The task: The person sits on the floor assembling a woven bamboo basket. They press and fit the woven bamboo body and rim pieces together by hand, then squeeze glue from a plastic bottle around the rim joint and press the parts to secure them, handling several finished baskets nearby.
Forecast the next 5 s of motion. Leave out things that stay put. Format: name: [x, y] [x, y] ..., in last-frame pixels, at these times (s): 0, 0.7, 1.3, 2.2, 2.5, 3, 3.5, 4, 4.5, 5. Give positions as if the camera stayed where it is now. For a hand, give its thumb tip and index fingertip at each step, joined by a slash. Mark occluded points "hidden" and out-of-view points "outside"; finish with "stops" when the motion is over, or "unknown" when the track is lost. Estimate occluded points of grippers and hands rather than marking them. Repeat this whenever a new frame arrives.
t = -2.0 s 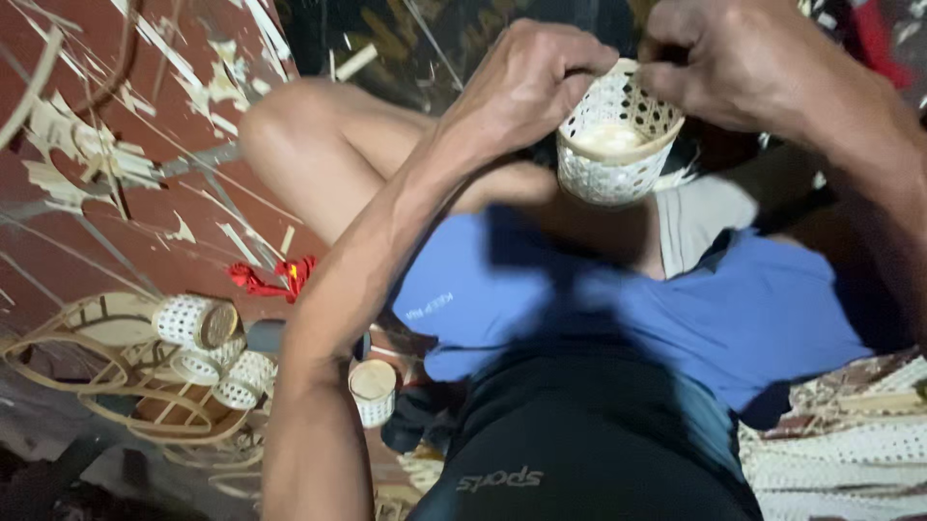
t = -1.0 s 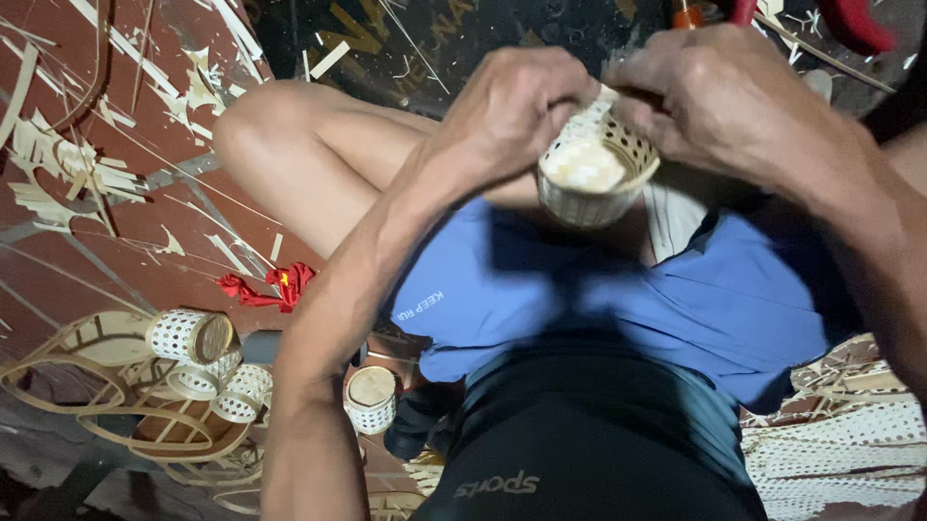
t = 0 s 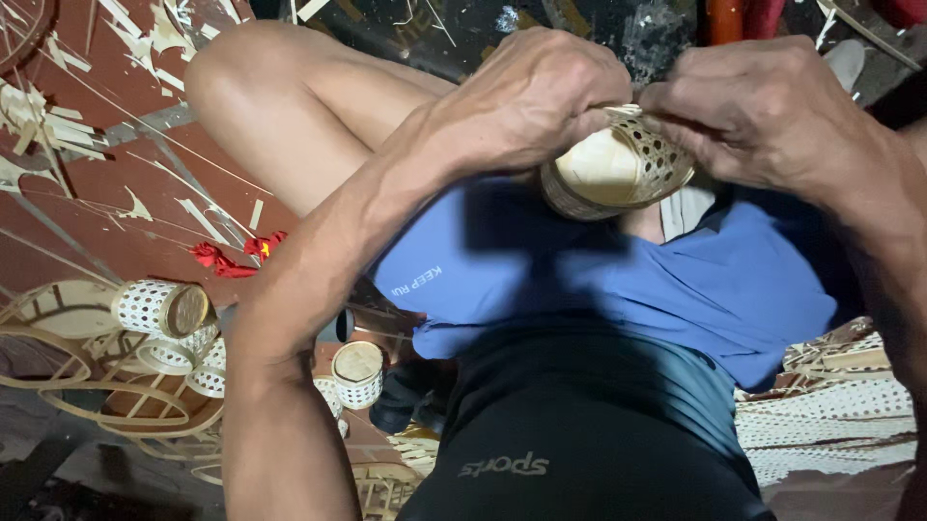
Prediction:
small woven bamboo basket with rim: [617, 162] [617, 170] [613, 191] [577, 112] [570, 113] [569, 134] [602, 124] [575, 122] [580, 123] [587, 106]
left hand: [608, 115]/[600, 104] [613, 112]/[600, 106] [587, 151]/[574, 147] [535, 77]/[539, 36] [538, 87]/[526, 44] [528, 122]/[527, 73] [561, 155]/[559, 120] [546, 141]/[551, 120] [553, 146]/[556, 121] [529, 54]/[542, 31]
right hand: [658, 133]/[656, 106] [648, 124]/[677, 117] [634, 147]/[662, 137] [614, 91]/[627, 49] [604, 79]/[604, 54] [591, 79]/[608, 77] [563, 144]/[574, 152] [544, 118]/[546, 125] [539, 118]/[546, 129] [648, 61]/[651, 33]

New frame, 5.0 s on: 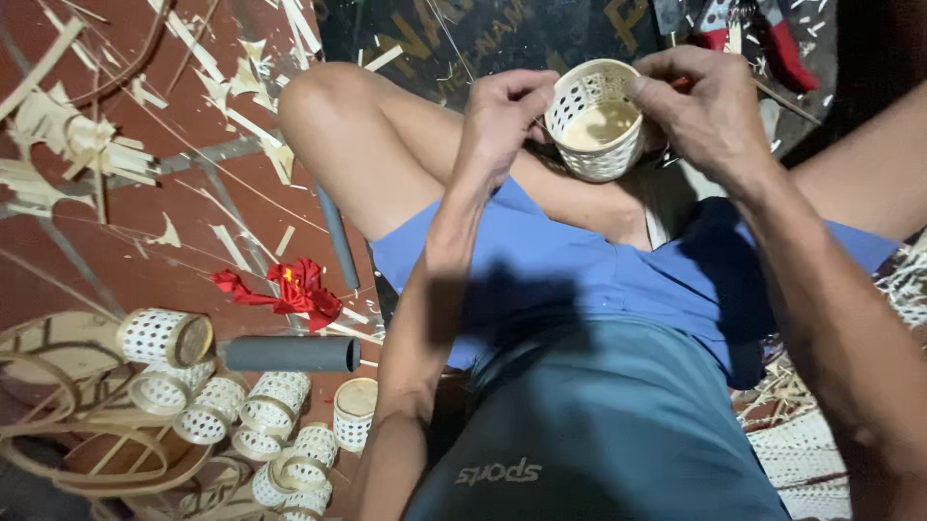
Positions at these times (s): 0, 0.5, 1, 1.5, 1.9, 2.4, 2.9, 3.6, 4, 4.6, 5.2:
small woven bamboo basket with rim: [595, 120] [608, 115] [603, 118] [604, 79] [613, 71] [605, 100] [648, 169] [619, 212] [589, 227] [566, 220] [612, 175]
left hand: [552, 86]/[561, 73] [566, 115]/[574, 81] [564, 119]/[562, 90] outside/[578, 31] outside/[595, 13] [541, 17]/[591, 33] [626, 245]/[625, 79] [616, 225]/[632, 180] [590, 237]/[593, 197] [594, 259]/[561, 171] [635, 241]/[566, 122]
right hand: [640, 82]/[639, 68] [654, 108]/[652, 91] [650, 116]/[643, 114] [671, 35]/[652, 45] [676, 20]/[656, 31] [672, 60]/[665, 53] [728, 112]/[711, 102] [634, 240]/[617, 224] [593, 231]/[586, 224] [606, 223]/[586, 216] [651, 150]/[647, 150]

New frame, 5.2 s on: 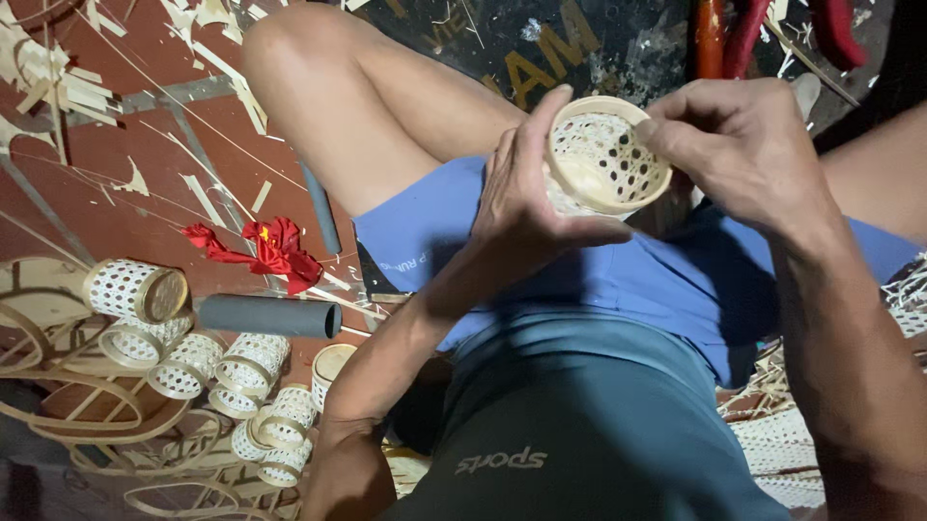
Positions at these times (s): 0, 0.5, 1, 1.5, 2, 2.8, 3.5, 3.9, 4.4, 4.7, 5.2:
small woven bamboo basket with rim: [604, 159] [605, 59] [599, 59] [599, 58] [594, 48] [585, 79] [595, 84] [588, 105] [587, 117] stops
left hand: [621, 236]/[556, 94] outside [588, 26]/outside [579, 3]/outside outside [567, 5]/outside [579, 29]/[593, 1] [562, 61]/[598, 48] [592, 64]/[600, 43] [596, 39]/[600, 51] [600, 52]/[611, 52]
right hand: [652, 134]/[648, 133] [635, 9]/outside [636, 9]/outside [622, 0]/outside unknown

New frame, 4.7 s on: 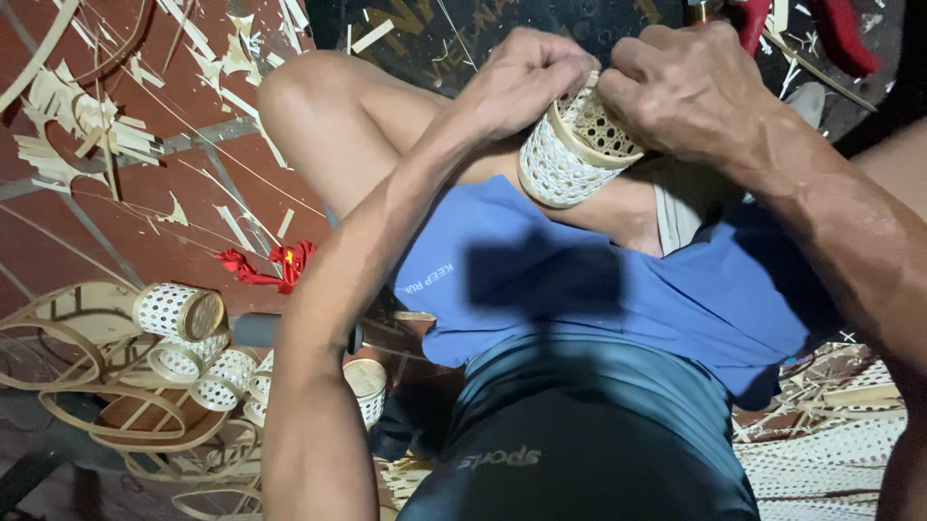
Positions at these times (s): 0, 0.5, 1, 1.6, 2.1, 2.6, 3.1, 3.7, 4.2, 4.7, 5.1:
small woven bamboo basket with rim: [578, 145] [579, 149] [573, 142] [595, 121] [579, 146] [582, 211] [583, 217] [577, 209] [563, 234] [566, 251] [566, 257]
left hand: [579, 72]/[588, 81] [581, 86]/[594, 85] [560, 86]/[562, 70] [575, 62]/[597, 33] [569, 78]/[586, 63] [552, 153]/[565, 125] [551, 152]/[572, 137] [546, 145]/[576, 126] [538, 186]/[564, 166] [540, 199]/[557, 188] [533, 207]/[553, 189]
right hand: [621, 98]/[640, 91] [608, 98]/[638, 98] [634, 66]/[629, 69] [619, 70]/[624, 54] [625, 90]/[615, 76] [622, 156]/[613, 139] [616, 155]/[608, 142] [610, 159]/[606, 140] [595, 190]/[587, 174] [598, 208]/[590, 195] [601, 212]/[591, 202]

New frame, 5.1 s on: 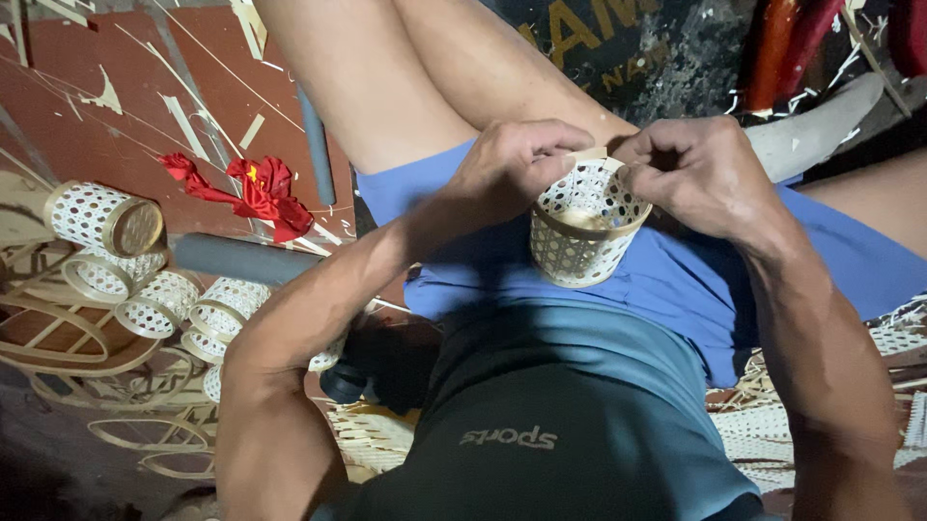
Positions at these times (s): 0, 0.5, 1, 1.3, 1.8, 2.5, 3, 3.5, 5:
small woven bamboo basket with rim: [587, 221] [585, 247] [593, 257] [590, 261] [585, 259] [588, 268] [587, 264] [592, 278] [570, 313]
left hand: [564, 162]/[587, 145] [579, 191]/[601, 183] [571, 211]/[599, 193] [570, 212]/[577, 201] [565, 199]/[563, 194] [550, 237]/[572, 219] [560, 220]/[574, 216] [586, 225]/[605, 224] [579, 322]/[567, 306]
right hand: [632, 179]/[623, 167] [626, 199]/[625, 185] [625, 213]/[620, 202] [618, 204]/[622, 197] [610, 206]/[630, 218] [618, 232]/[614, 218] [643, 234]/[637, 218] [668, 266]/[645, 236] [608, 296]/[640, 315]

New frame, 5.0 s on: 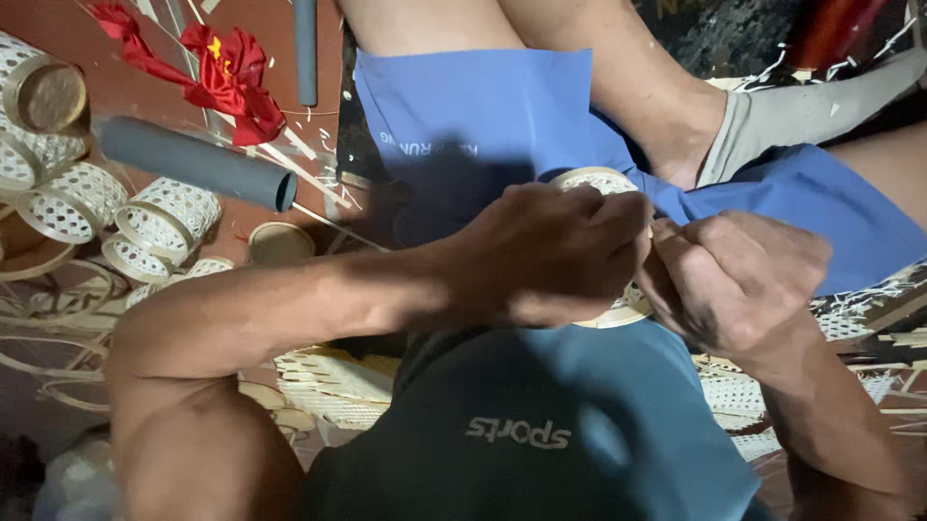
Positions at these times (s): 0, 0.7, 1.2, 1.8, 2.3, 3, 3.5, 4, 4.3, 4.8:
small woven bamboo basket with rim: [601, 246] [596, 190] [599, 195] [596, 198] [595, 197] [601, 210] [601, 220] [605, 234] [614, 250] [614, 251]
left hand: [609, 257]/[601, 237] [609, 128]/[626, 115] [602, 130]/[616, 135] [596, 131]/[607, 137] [590, 140]/[599, 137] [594, 157]/[616, 155] [587, 175]/[604, 167] [585, 197]/[585, 194] [593, 226]/[581, 225] [600, 249]/[613, 212]
right hand: [646, 232]/[681, 253] [650, 163]/[652, 133] [666, 165]/[650, 153] [666, 170]/[641, 149] [656, 168]/[643, 151] [641, 170]/[635, 151] [640, 174]/[636, 162] [641, 189]/[641, 179] [631, 206]/[630, 196] [654, 234]/[655, 216]

